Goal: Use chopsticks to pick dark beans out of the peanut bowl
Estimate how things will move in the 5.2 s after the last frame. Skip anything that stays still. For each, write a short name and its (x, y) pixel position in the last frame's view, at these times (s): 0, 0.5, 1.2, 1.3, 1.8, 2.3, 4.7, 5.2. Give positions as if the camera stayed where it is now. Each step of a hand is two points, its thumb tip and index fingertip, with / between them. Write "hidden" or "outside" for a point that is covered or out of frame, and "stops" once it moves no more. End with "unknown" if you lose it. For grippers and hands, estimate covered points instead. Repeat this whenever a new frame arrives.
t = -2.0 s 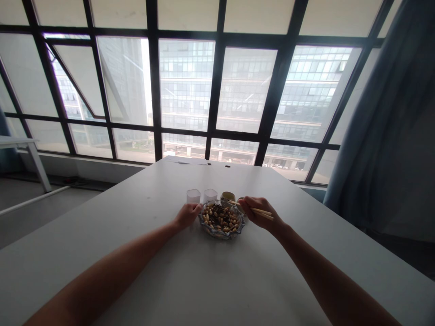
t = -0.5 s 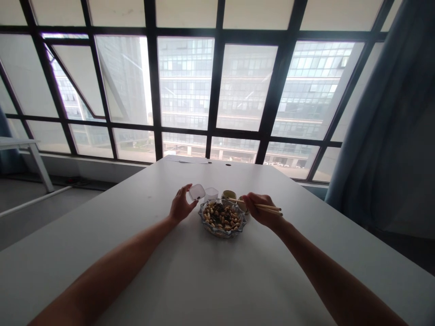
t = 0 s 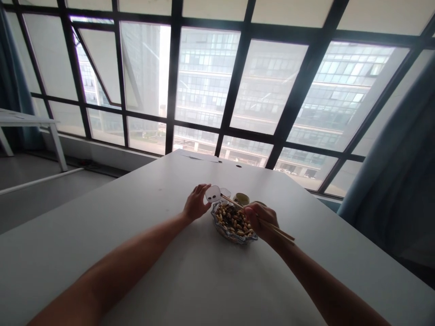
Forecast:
pair of wooden chopsticks: (257, 218) (252, 207) (257, 206) (263, 203) (261, 205) (263, 207) hidden (256, 213)
right hand: (246, 209)/(244, 215) (242, 201)/(242, 208) (247, 197)/(247, 210) (257, 191)/(253, 207) (249, 196)/(252, 210) (253, 194)/(256, 212) unknown

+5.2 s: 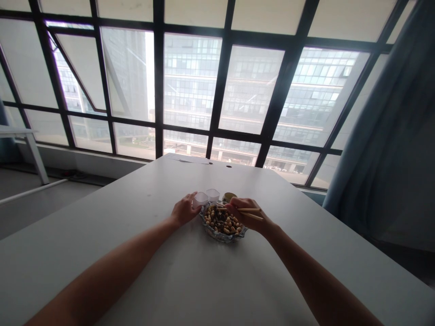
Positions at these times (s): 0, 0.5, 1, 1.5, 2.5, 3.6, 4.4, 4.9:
pair of wooden chopsticks: (241, 211) (244, 205) (253, 199) (252, 200) (255, 197) stops
right hand: (226, 206)/(237, 214) (232, 197)/(236, 208) (244, 188)/(245, 201) (243, 189)/(245, 204) (246, 187)/(246, 201) (256, 180)/(253, 194) stops

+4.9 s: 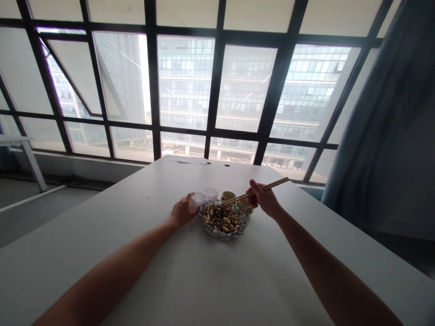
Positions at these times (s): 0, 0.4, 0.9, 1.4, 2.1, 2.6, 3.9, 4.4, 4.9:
pair of wooden chopsticks: (254, 192) (255, 192) (254, 193) (256, 191) (258, 191) (257, 191) (240, 202) (247, 202) (257, 206)
left hand: (198, 206)/(194, 193) (199, 206)/(194, 193) (198, 207)/(194, 193) (194, 206)/(192, 192) (196, 205)/(191, 192) (197, 205)/(190, 190) (215, 198)/(218, 184) (214, 194)/(212, 182) (213, 191)/(208, 184)
right hand: (250, 180)/(248, 193) (250, 180)/(248, 193) (249, 180)/(248, 194) (250, 180)/(248, 193) (252, 180)/(249, 192) (251, 180)/(248, 193) (228, 194)/(232, 203) (237, 193)/(235, 202) (249, 195)/(249, 212)

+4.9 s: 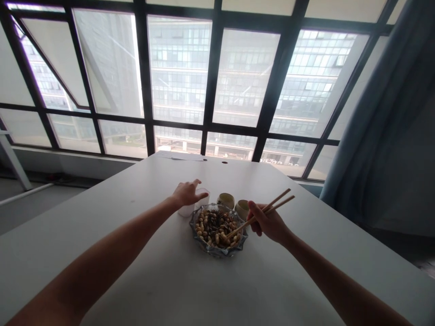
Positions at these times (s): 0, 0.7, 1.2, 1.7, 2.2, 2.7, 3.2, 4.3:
pair of wooden chopsticks: (260, 216) (269, 231) (255, 236) (263, 227) (258, 230) (259, 229) (254, 234) (258, 237)
left hand: (207, 194)/(202, 185) (190, 205)/(181, 188) (192, 208)/(183, 194) stops
right hand: (249, 203)/(249, 222) (263, 216)/(251, 230) (241, 223)/(240, 236) (252, 210)/(252, 231) (242, 218)/(248, 233) (244, 217)/(245, 230) (242, 219)/(244, 238) (240, 226)/(245, 244)

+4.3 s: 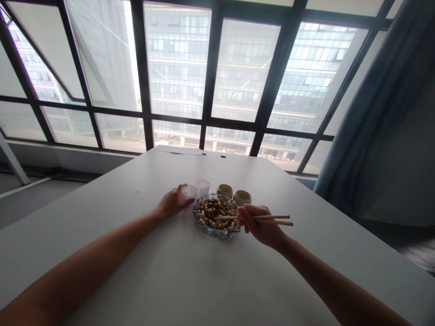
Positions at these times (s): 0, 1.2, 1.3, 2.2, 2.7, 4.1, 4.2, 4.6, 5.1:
pair of wooden chopsticks: (254, 219) (256, 215) (255, 216) (270, 206) (267, 208) (271, 205) (272, 205) (280, 200) (286, 197)
left hand: (193, 199)/(187, 185) (193, 199)/(187, 185) (193, 199)/(187, 186) (192, 199)/(187, 186) (187, 199)/(189, 181) (205, 188)/(211, 171) (206, 188)/(208, 171) (229, 195)/(225, 182) (229, 197)/(227, 183)
right hand: (238, 210)/(242, 225) (241, 204)/(242, 220) (241, 205)/(242, 220) (265, 190)/(256, 204) (262, 193)/(253, 207) (267, 190)/(257, 203) (267, 190)/(257, 203) (276, 185)/(265, 198) (283, 182)/(271, 195)

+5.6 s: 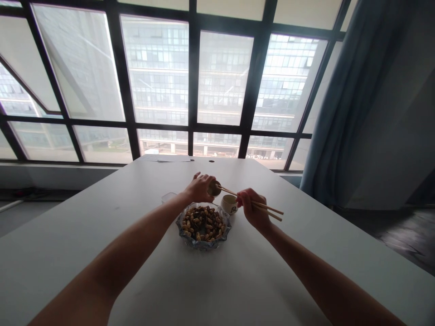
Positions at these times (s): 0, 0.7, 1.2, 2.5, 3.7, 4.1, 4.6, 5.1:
pair of wooden chopsticks: (250, 202) (245, 203) (237, 206) (235, 203) (243, 203) (240, 204) (244, 200) (260, 224)
small translucent plastic cup: (169, 199) (169, 199) (169, 199) (162, 207) stops
olive green ceramic cup: (214, 188) (209, 195) stops
left hand: (213, 198)/(216, 181) (216, 202)/(208, 191) (189, 191)/(185, 187) (175, 206)/(166, 194) stops
right hand: (242, 193)/(238, 200) (240, 187)/(239, 208) (224, 201)/(224, 213) (225, 196)/(226, 205) (232, 193)/(234, 205) (229, 195)/(231, 209) (237, 190)/(235, 203) (256, 212)/(247, 220)

